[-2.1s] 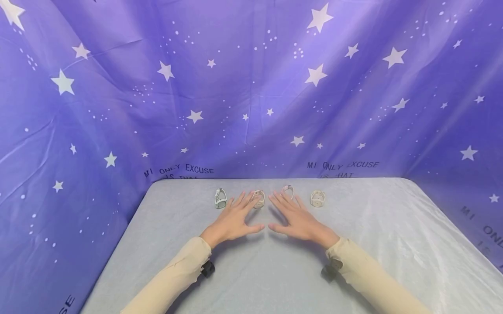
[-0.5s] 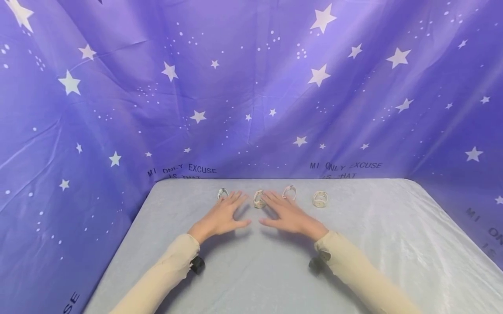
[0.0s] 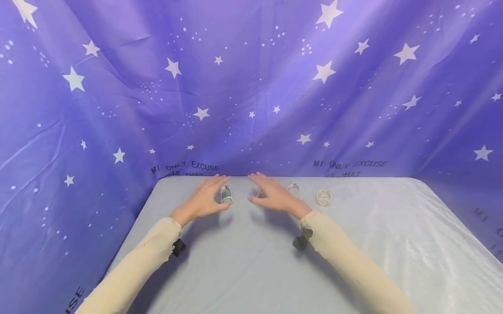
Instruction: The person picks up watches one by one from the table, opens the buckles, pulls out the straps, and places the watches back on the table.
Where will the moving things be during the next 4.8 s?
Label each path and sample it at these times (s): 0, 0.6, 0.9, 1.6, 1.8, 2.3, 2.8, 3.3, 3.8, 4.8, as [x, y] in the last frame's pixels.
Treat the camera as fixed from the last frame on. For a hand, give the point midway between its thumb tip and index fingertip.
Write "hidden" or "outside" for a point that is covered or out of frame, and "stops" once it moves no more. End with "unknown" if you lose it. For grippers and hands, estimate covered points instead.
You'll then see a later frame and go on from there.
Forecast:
pale green watch: [226, 195] [226, 195] [226, 195] [226, 195] [226, 195] [225, 194] [230, 188] [252, 190] [263, 200] [264, 206]
left hand: [234, 190] [225, 190] [224, 193] [224, 197] [224, 196] [224, 196] [231, 191] [250, 192] [261, 204] [263, 210]
right hand: [252, 187] [243, 185] [238, 188] [234, 193] [232, 194] [231, 194] [236, 188] [259, 189] [270, 201] [273, 208]

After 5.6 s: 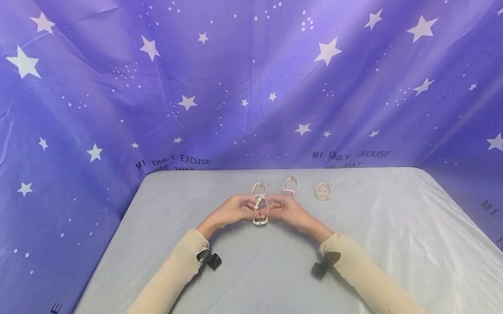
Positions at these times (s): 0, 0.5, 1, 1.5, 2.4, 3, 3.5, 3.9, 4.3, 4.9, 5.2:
left hand: [263, 212] [261, 209] [261, 209] [264, 210] [265, 212] [264, 211] [269, 210] [271, 206] stops
right hand: [267, 208] [271, 206] [272, 207] [270, 202] [271, 207] [274, 204] [269, 204] [271, 198] stops

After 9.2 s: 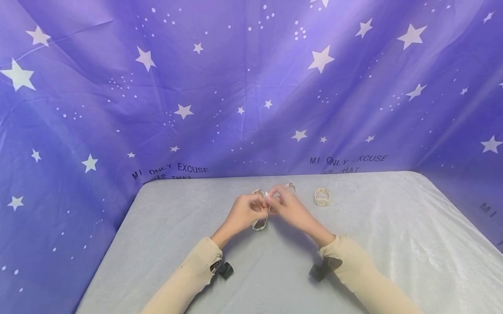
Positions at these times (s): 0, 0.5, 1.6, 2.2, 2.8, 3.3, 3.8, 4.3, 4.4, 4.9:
pale green watch: [261, 217] [262, 218] [262, 214] [264, 215] [264, 213] [262, 209] [263, 207] [263, 205] [263, 208] [262, 209]
left hand: [270, 212] [270, 212] [266, 209] [270, 213] [269, 210] [261, 199] [263, 199] [260, 192] [259, 191] [255, 188]
right hand: [271, 200] [272, 199] [267, 205] [270, 213] [268, 211] [271, 209] [268, 201] [270, 196] [272, 195] [276, 189]

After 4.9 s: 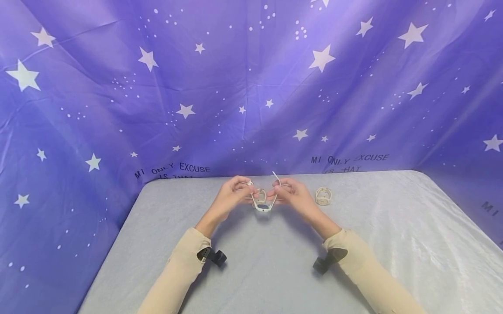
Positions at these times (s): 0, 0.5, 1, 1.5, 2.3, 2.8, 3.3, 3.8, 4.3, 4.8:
pale green watch: [263, 208] [263, 206] [261, 203] [245, 198] [227, 205] stops
left hand: [256, 187] [252, 185] [249, 180] [234, 173] [221, 183] [219, 188] [218, 190] [217, 192] stops
right hand: [277, 188] [280, 185] [278, 181] [263, 176] [240, 184] [236, 189] [235, 194] stops

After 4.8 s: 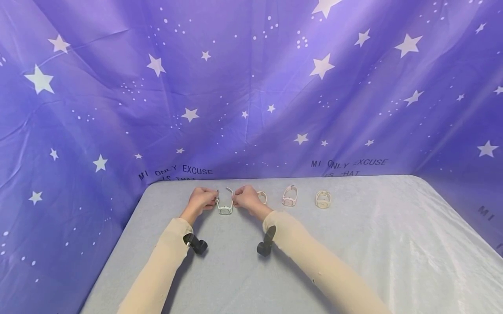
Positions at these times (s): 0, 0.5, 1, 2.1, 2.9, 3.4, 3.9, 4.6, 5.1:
left hand: [219, 196] [219, 196] [221, 194] [261, 192] [259, 200] stops
right hand: [236, 198] [235, 199] [236, 195] [265, 189] [266, 199] stops

